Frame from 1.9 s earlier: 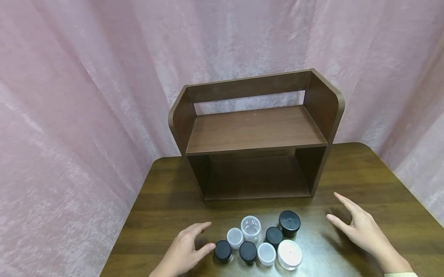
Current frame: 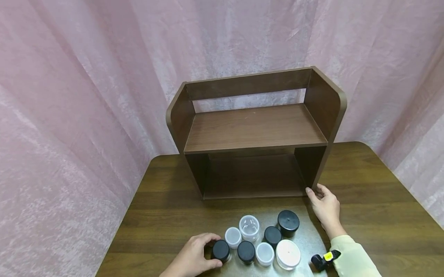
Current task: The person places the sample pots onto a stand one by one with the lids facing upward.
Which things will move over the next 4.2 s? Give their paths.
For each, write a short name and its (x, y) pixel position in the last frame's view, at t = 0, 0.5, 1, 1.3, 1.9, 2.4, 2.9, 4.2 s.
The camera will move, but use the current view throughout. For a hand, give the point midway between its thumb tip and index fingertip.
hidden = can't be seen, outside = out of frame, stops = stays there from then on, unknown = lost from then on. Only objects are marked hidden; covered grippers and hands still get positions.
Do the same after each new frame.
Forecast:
small black sample pot: (221, 251) (221, 251) (220, 251) (217, 248) (210, 232) (212, 216) (219, 198) (290, 123)
left hand: (221, 250) (220, 250) (219, 250) (217, 247) (210, 230) (211, 215) (216, 199) (287, 121)

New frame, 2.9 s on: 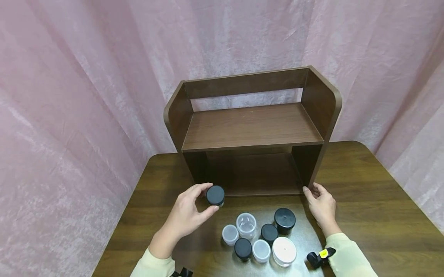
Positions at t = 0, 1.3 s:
small black sample pot: (216, 196) (286, 121)
left hand: (214, 196) (283, 120)

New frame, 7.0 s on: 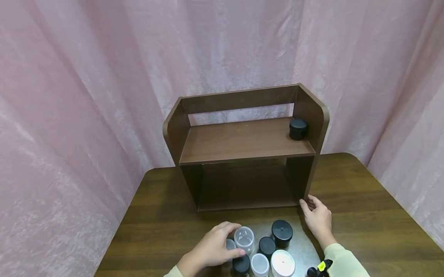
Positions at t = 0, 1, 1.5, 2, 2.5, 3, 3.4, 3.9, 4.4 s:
large clear sample pot: (244, 239) (246, 239) (245, 238) (245, 238) (245, 237) (244, 225) (244, 211) (246, 187) (255, 163)
left hand: (241, 238) (244, 236) (244, 235) (244, 236) (244, 234) (243, 223) (243, 209) (245, 185) (254, 160)

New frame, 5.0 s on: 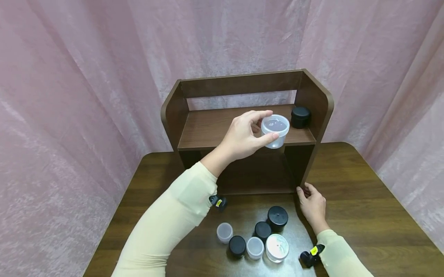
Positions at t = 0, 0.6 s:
large clear sample pot: (275, 130) (278, 119)
left hand: (272, 125) (277, 112)

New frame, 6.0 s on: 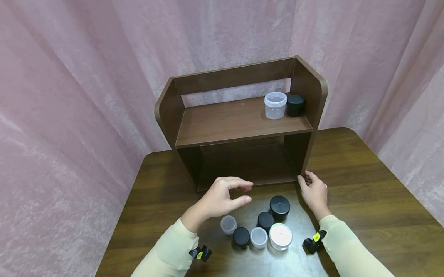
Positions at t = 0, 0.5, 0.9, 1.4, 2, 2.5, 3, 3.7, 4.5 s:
small black sample pot: (241, 237) (241, 237) (241, 237) (241, 237) (242, 238) (241, 238) (241, 237) (238, 227) (229, 201)
left hand: (250, 192) (238, 224) (242, 234) (242, 238) (242, 238) (243, 239) (242, 237) (239, 227) (231, 198)

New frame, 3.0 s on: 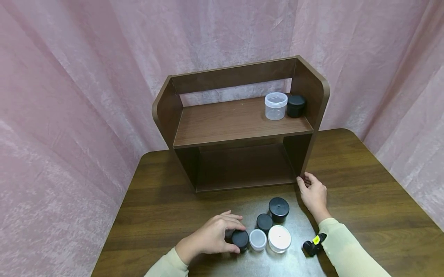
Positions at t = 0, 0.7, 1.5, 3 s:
small black sample pot: (240, 240) (237, 230) (229, 203) (247, 116)
left hand: (241, 240) (237, 230) (230, 201) (247, 112)

